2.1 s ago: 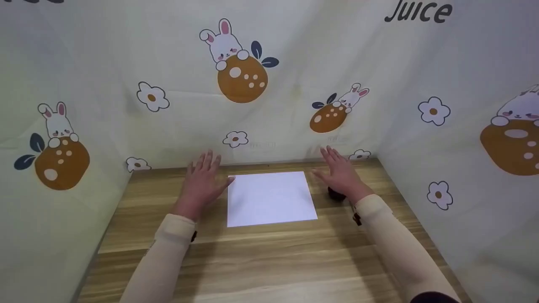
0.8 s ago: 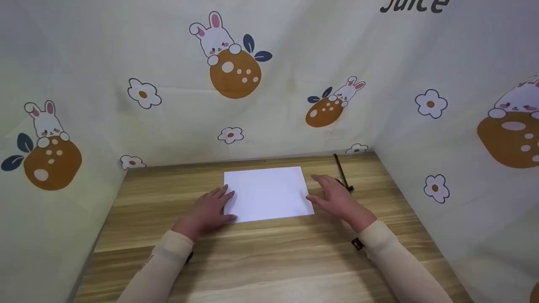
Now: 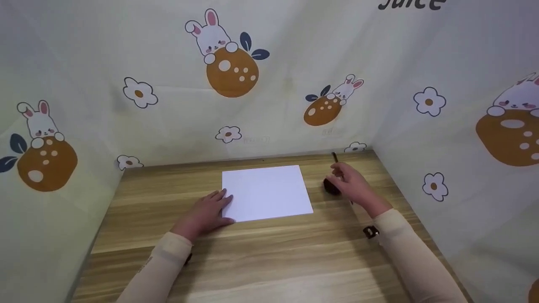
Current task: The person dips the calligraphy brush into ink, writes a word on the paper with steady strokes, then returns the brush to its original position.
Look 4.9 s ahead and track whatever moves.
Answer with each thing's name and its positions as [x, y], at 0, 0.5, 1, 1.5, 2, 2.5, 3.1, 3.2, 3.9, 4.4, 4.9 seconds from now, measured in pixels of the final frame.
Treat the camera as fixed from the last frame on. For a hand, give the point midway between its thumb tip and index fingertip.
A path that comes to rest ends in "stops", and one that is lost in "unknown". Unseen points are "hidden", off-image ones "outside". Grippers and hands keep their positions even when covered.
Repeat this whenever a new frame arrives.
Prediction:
dark calligraphy brush: [343, 178] [343, 178] [343, 178] [343, 178] [343, 177] [347, 172] [348, 161] [350, 159] [352, 156] [352, 157] [356, 156]
right hand: [326, 174] [340, 167] [341, 175] [341, 181] [343, 181] [342, 175] [341, 167] [341, 166] [342, 164] [342, 166] [346, 164]

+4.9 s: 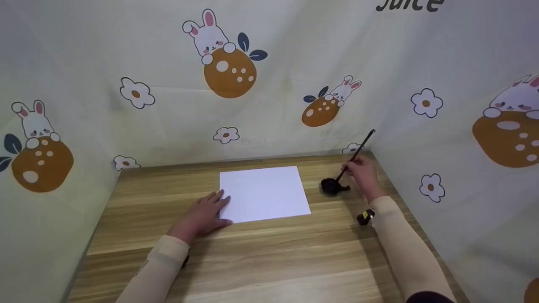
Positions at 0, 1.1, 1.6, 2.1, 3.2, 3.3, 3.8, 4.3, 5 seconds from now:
dark calligraphy brush: [354, 157] [357, 151] [355, 148] [331, 146] [256, 153] [252, 155] [244, 161] [240, 165] [239, 167]
right hand: [344, 165] [346, 157] [343, 155] [319, 155] [247, 161] [244, 163] [236, 169] [233, 172] [232, 176]

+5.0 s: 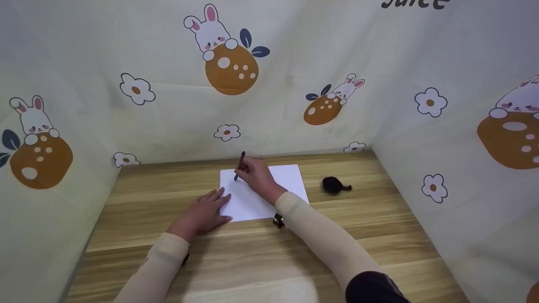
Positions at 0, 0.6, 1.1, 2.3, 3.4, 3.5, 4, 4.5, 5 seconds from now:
dark calligraphy brush: [240, 165] [240, 168] [240, 169] [239, 176] [239, 185] [239, 185] [241, 178] [245, 169] [248, 163]
right hand: [233, 174] [232, 176] [233, 178] [232, 186] [232, 195] [232, 195] [233, 190] [236, 179] [238, 172]

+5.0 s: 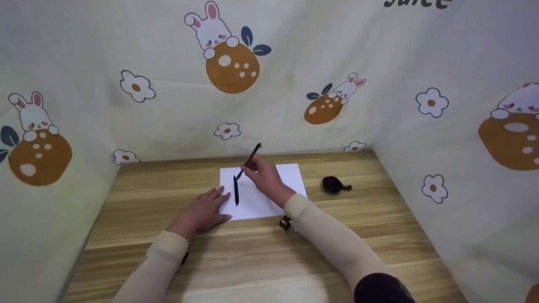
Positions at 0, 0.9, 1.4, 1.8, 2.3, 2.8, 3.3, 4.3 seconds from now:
dark calligraphy brush: [248, 162] [247, 162] [247, 163] [248, 163] [251, 164] [252, 167] [253, 170] [254, 174]
right hand: [238, 170] [238, 169] [238, 169] [239, 171] [242, 173] [244, 176] [244, 179] [244, 185]

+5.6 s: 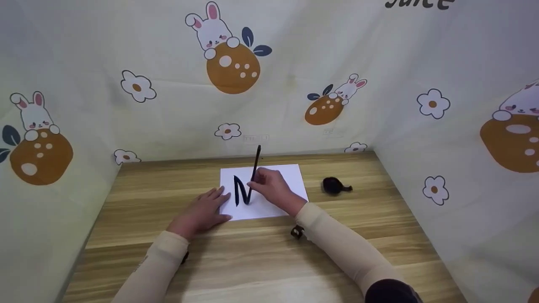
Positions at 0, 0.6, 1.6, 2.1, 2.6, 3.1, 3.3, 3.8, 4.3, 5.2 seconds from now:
dark calligraphy brush: [254, 173] [254, 170] [251, 162] [251, 158] [252, 156] [253, 155] [252, 155] [254, 155] [256, 153] [262, 158]
right hand: [247, 186] [246, 180] [243, 173] [245, 168] [245, 164] [246, 162] [247, 161] [248, 161] [249, 160] [253, 164]

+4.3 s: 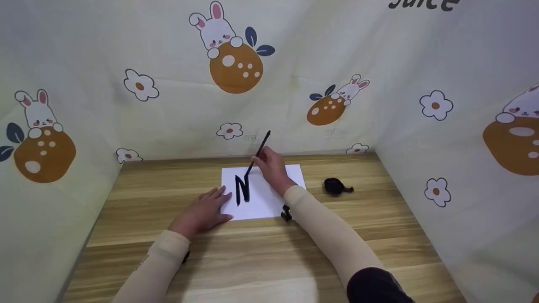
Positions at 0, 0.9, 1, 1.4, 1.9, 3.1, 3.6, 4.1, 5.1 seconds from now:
dark calligraphy brush: [258, 153] [263, 158] [263, 159] [262, 161] [260, 161] [260, 164] [261, 169] stops
right hand: [251, 160] [255, 164] [255, 164] [255, 167] [253, 168] [253, 174] [254, 179] [256, 184] [257, 183]

